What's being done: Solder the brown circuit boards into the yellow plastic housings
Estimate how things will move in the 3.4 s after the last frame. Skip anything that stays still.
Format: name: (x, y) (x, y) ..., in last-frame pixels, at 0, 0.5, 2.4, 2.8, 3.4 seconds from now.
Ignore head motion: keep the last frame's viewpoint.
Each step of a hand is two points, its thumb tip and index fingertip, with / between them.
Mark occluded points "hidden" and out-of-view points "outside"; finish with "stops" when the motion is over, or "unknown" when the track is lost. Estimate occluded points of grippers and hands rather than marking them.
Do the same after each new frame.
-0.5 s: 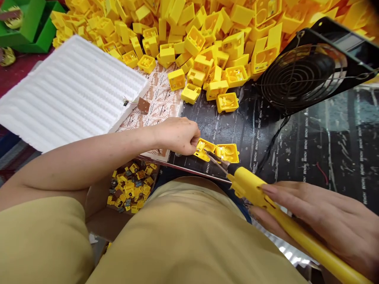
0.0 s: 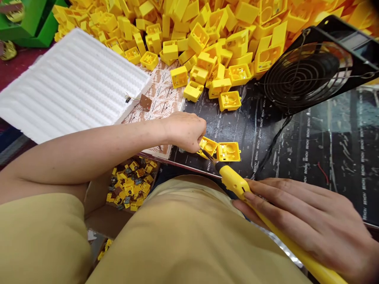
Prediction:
yellow soldering gun: hidden (276, 214) hidden (282, 166) (249, 143)
yellow plastic housing: (229, 151) (229, 151) (229, 151) (229, 151) (221, 146)
left hand: (192, 145)/(191, 147) (192, 145)/(191, 146) (197, 138)/(197, 140) (197, 134)/(199, 134) (93, 47)/(108, 66)

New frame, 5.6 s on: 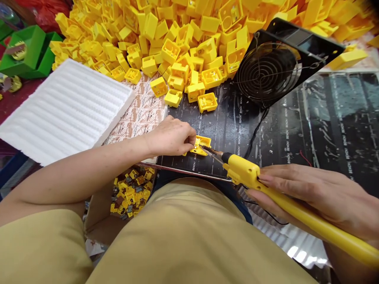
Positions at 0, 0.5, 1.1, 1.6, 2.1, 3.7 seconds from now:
yellow soldering gun: (274, 196) (268, 194) (279, 191) (283, 183) hidden (256, 191)
left hand: (189, 145)/(188, 148) (190, 145)/(186, 148) (191, 143)/(186, 144) (194, 141)/(190, 143) (185, 138)/(189, 141) (192, 137)/(192, 140)
right hand: (251, 187)/(259, 182) (248, 188)/(257, 187) (262, 188)/(272, 185) (263, 176)/(283, 149) unknown

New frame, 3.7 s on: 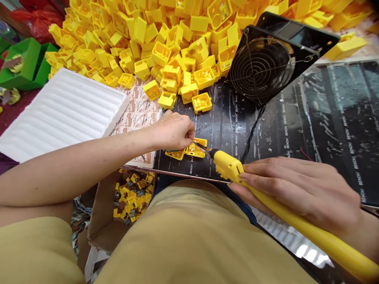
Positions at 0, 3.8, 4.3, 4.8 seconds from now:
yellow soldering gun: (258, 192) (316, 115) hidden hidden
left hand: (188, 140)/(188, 142) (174, 188)/(176, 177) (104, 191)/(109, 188) unknown

